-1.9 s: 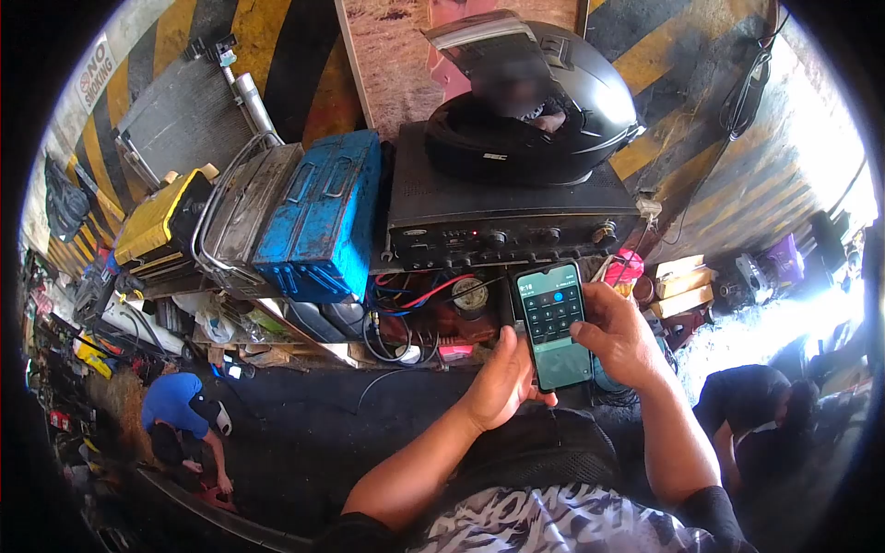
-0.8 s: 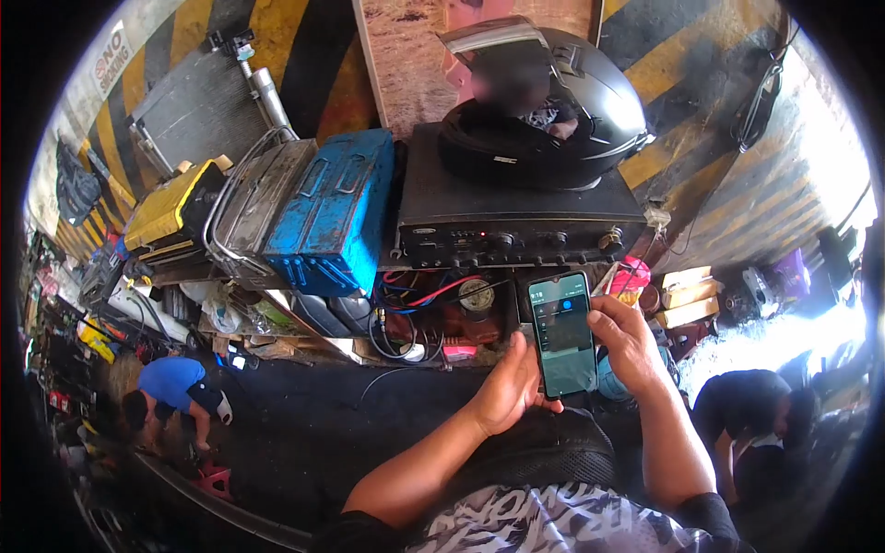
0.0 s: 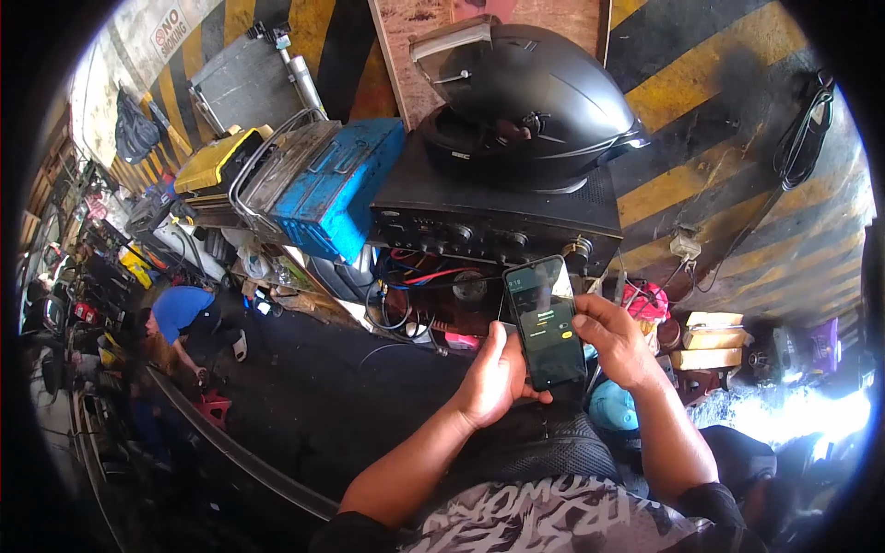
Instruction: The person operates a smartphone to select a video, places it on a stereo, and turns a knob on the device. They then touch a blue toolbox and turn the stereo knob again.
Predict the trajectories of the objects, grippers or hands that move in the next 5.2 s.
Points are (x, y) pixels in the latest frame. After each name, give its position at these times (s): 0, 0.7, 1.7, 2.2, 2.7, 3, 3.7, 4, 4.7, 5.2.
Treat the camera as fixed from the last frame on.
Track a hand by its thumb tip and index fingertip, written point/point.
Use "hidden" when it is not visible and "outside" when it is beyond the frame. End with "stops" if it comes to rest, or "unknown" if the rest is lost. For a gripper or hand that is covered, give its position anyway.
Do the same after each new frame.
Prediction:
black smartphone: (546, 322) (562, 318) (645, 349) (674, 358) (688, 363) (690, 369) (682, 359) (650, 337) (576, 322) (563, 323)
left hand: (490, 318)/(553, 323) (513, 315)/(567, 318) (622, 319)/(632, 341) (658, 321)/(657, 351) (679, 328)/(671, 360) (687, 333)/(675, 366) (670, 329)/(671, 363) (624, 314)/(644, 341) (534, 317)/(574, 323) (515, 319)/(563, 324)
right hand: (577, 320)/(567, 311) (591, 314)/(578, 306) (669, 359)/(654, 346) (696, 369)/(682, 359) (707, 377)/(695, 363) (707, 382)/(696, 368) (696, 377)/(685, 362) (671, 351)/(655, 340) (592, 313)/(582, 303) (583, 333)/(571, 316)

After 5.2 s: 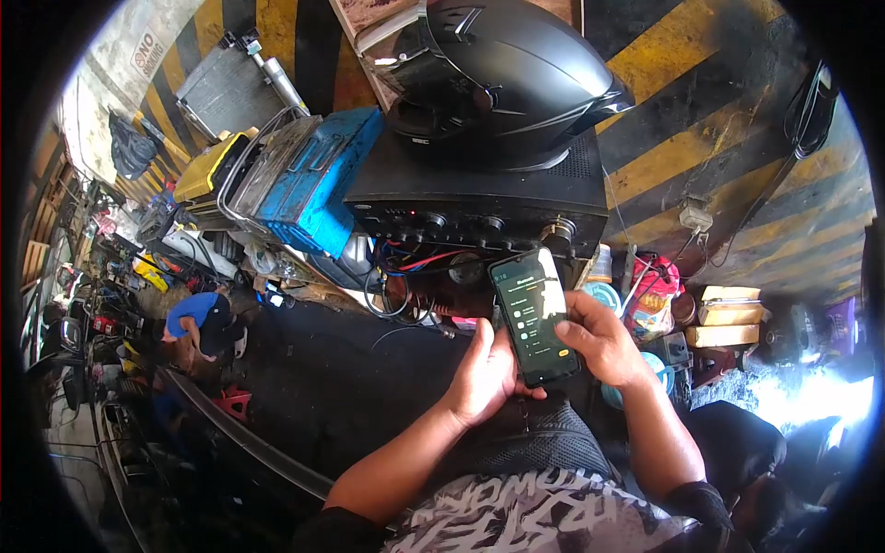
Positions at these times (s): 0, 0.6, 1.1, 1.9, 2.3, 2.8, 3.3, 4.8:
black smartphone: (535, 317) (531, 324) (537, 325) (557, 326) (563, 330) (558, 330) (549, 329) (547, 331)
left hand: (475, 316)/(540, 316) (471, 321)/(538, 321) (478, 324)/(544, 323) (498, 324)/(564, 324) (506, 328)/(567, 326) (500, 328)/(559, 325) unknown
right hand: (557, 328)/(546, 307) (565, 370)/(550, 313) (567, 369)/(555, 314) (584, 377)/(575, 311) (602, 307)/(585, 300) (599, 315)/(582, 303) (588, 320)/(572, 307) (571, 331)/(562, 303)

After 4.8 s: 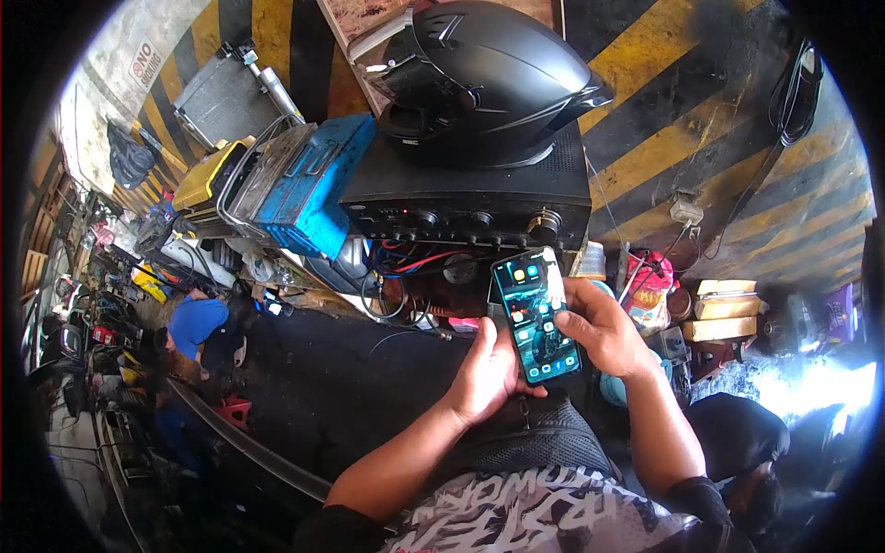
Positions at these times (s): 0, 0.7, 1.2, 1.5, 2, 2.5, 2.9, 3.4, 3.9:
right hand: (558, 314)/(550, 289) (559, 348)/(555, 309) (567, 309)/(559, 308) (564, 318)/(555, 317) (546, 371)/(564, 284) (558, 343)/(559, 295) (563, 301)/(554, 297) (541, 359)/(561, 283) (543, 355)/(558, 283)

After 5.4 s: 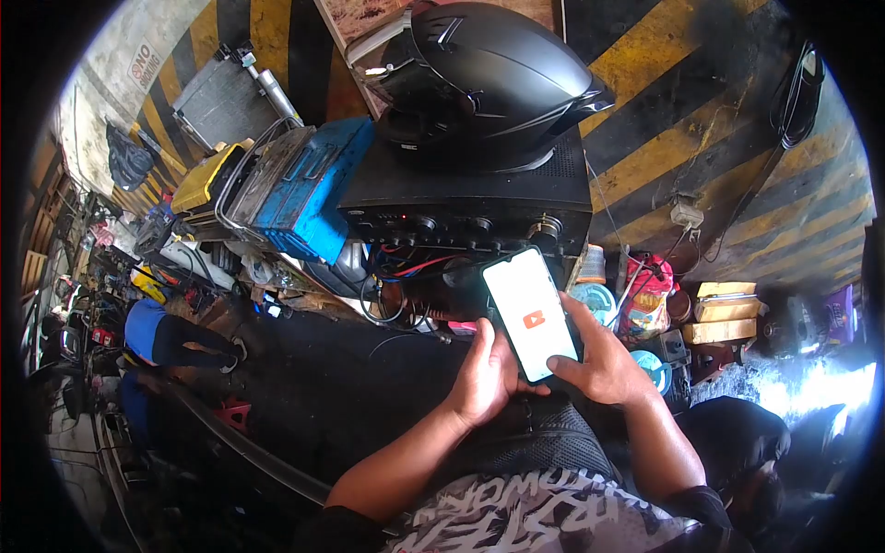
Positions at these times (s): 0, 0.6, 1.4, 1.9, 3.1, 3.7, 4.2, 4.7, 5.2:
right hand: (555, 364)/(566, 294) (577, 355)/(590, 276) outside (632, 308)/(630, 327) (559, 347)/(551, 323) (557, 337)/(551, 323) (564, 347)/(554, 324) stops

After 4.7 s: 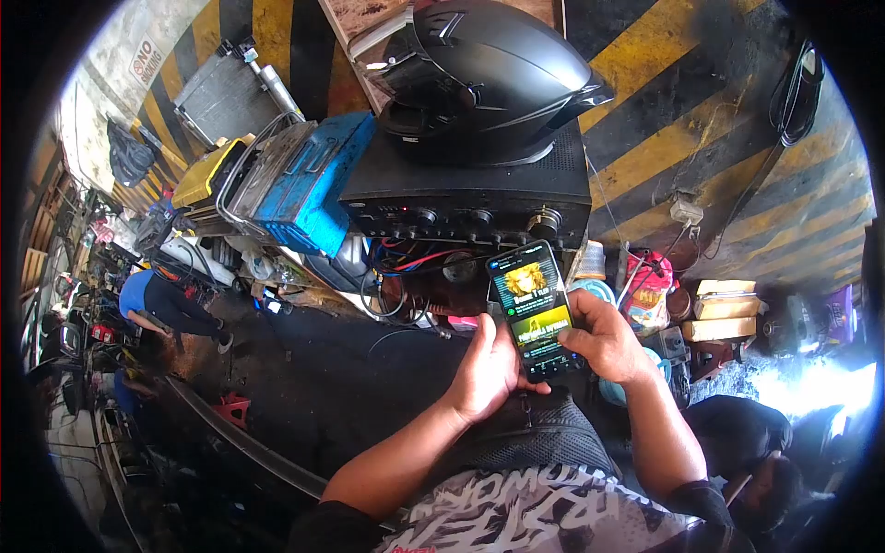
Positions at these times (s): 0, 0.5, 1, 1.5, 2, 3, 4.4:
right hand: (562, 337)/(552, 313) (558, 340)/(549, 317) (558, 339)/(549, 318) (559, 339)/(550, 317) (567, 314)/(552, 319) (569, 308)/(556, 312) (550, 329)/(554, 318)

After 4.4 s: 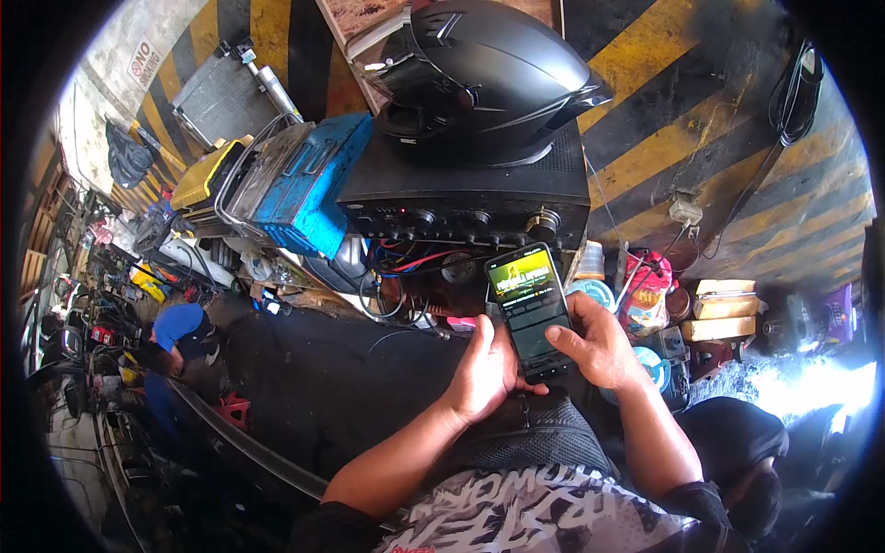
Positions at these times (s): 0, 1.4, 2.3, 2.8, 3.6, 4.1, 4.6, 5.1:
left hand: (473, 312)/(538, 310) (492, 320)/(538, 319) (496, 316)/(544, 314) (495, 317)/(546, 316) (494, 315)/(547, 317) stops
right hand: (549, 332)/(553, 320) (555, 343)/(560, 271) (568, 307)/(560, 270) (562, 289)/(556, 274) (549, 297)/(548, 269) (560, 296)/(550, 271) (557, 274)/(556, 278) (566, 275)/(555, 279)

